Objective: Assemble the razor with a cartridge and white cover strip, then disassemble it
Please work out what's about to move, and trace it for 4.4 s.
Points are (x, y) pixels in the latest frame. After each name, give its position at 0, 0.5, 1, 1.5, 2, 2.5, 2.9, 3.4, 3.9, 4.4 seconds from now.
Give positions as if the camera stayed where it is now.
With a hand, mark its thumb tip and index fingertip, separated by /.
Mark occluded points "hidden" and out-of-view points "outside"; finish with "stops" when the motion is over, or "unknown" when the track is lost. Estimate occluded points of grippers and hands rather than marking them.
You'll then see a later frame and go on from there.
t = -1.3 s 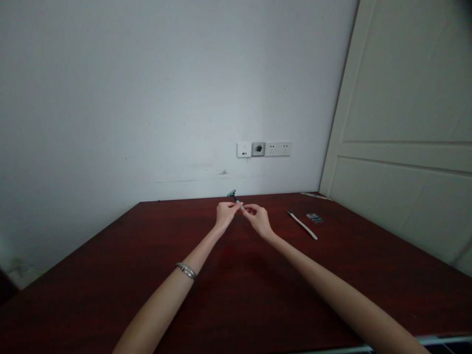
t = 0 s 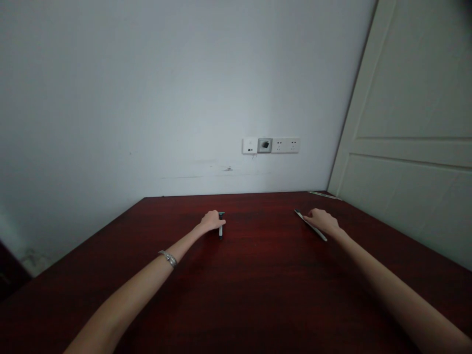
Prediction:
white toothbrush: (312, 226) (312, 226) (312, 226) (310, 224) (292, 222) (240, 228) (237, 233) stops
left hand: (224, 222)/(220, 226) (224, 225)/(219, 228) (227, 221)/(218, 227) (217, 210)/(213, 221) (211, 212)/(209, 224) (210, 215)/(209, 226) (209, 216)/(208, 226) (209, 217)/(208, 227) (211, 212)/(210, 222) (219, 215)/(215, 224)
right hand: (302, 216)/(309, 221) (304, 220)/(310, 223) (306, 222)/(309, 224) (306, 223)/(308, 224) (289, 221)/(290, 222) (241, 230)/(241, 229) (235, 231)/(236, 228) (245, 218)/(246, 215) (323, 215)/(327, 202) (325, 221)/(325, 206)

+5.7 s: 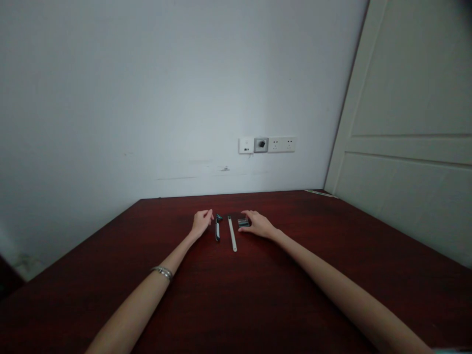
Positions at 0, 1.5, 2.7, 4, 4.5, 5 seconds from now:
grey and black razor handle: (218, 230) (218, 230) (217, 230) (234, 214) (238, 213) (240, 213)
black and green razor cartridge: (220, 218) (220, 218) (219, 218) (237, 199) (238, 195) (242, 194)
left hand: (212, 210)/(212, 220) (209, 211)/(210, 220) (218, 233)/(213, 233) (233, 221)/(233, 227) (235, 218)/(235, 227) (219, 206)/(223, 216)
right hand: (240, 231)/(242, 213) (238, 232)/(241, 218) (251, 213)/(246, 215) (235, 211)/(231, 211) (238, 208)/(236, 209) (238, 206)/(240, 208)

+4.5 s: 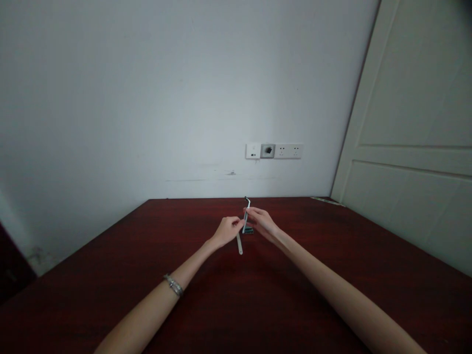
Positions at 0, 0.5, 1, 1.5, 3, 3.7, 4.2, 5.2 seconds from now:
grey and black razor handle: (246, 216) (248, 216) (249, 223) (249, 229) (243, 230) (249, 225) (251, 226) (242, 210)
black and green razor cartridge: (246, 199) (250, 198) (246, 205) (243, 212) (234, 213) (224, 218) (222, 228) hidden
left hand: (244, 220)/(243, 230) (228, 208)/(232, 218) (228, 198)/(240, 204) (234, 202)/(249, 205) (233, 205)/(243, 206) (222, 205)/(235, 209) (219, 205)/(229, 214) (245, 219)/(244, 212)
right hand: (247, 210)/(245, 211) (247, 209)/(249, 211) (250, 207)/(246, 217) (245, 213)/(245, 225) (237, 212)/(238, 225) (244, 208)/(244, 220) (246, 208)/(245, 220) (240, 206)/(241, 208)

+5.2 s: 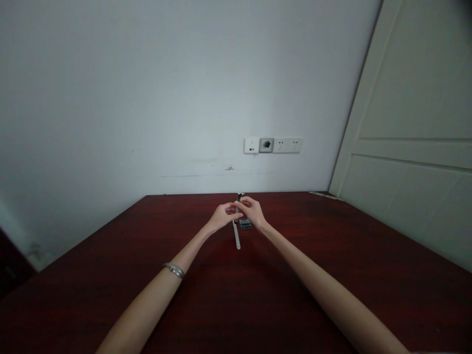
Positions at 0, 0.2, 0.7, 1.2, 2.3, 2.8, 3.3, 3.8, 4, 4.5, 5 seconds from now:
grey and black razor handle: (238, 206) (237, 207) (224, 202) (225, 202) (228, 207) stops
white toothbrush: (236, 232) (236, 232) (236, 232) (236, 232) (254, 196) stops
left hand: (242, 215)/(241, 208) (240, 212)/(241, 211) (229, 202)/(229, 205) (231, 203)/(230, 206) (232, 211)/(232, 210) stops
right hand: (236, 202)/(238, 203) (235, 205)/(237, 203) (236, 223)/(235, 220) (234, 231)/(235, 226) (263, 204)/(253, 193) stops

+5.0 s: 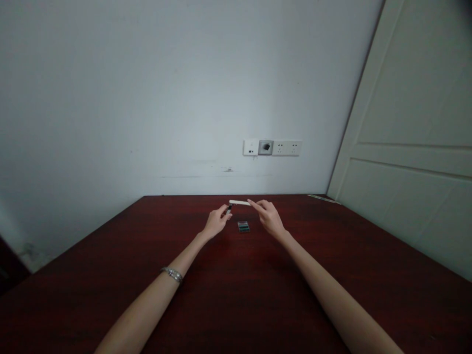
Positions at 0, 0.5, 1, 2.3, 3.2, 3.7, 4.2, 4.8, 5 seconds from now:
left hand: (230, 215)/(230, 214) (231, 214)/(232, 213) (232, 215)/(232, 213) (240, 218)/(236, 220) stops
right hand: (261, 210)/(250, 200) (261, 209)/(250, 199) (261, 209)/(249, 200) (250, 207)/(244, 198) (253, 208)/(246, 199) (253, 208)/(246, 199) (254, 207)/(246, 198) stops

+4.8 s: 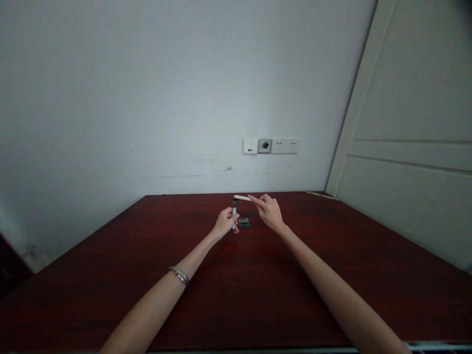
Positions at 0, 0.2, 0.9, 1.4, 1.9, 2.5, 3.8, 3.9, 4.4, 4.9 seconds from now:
white toothbrush: (252, 200) (255, 199) (250, 203) (246, 220) (244, 219) (242, 222) (242, 222) (244, 217) (242, 222) (239, 226)
right hand: (257, 203)/(250, 195) (259, 203)/(251, 194) (252, 203)/(248, 205) (243, 214)/(243, 221) (242, 213)/(242, 220) (239, 216)/(239, 223) (241, 216)/(239, 223) (241, 215)/(240, 222) (240, 216)/(238, 224) (239, 219)/(237, 227)

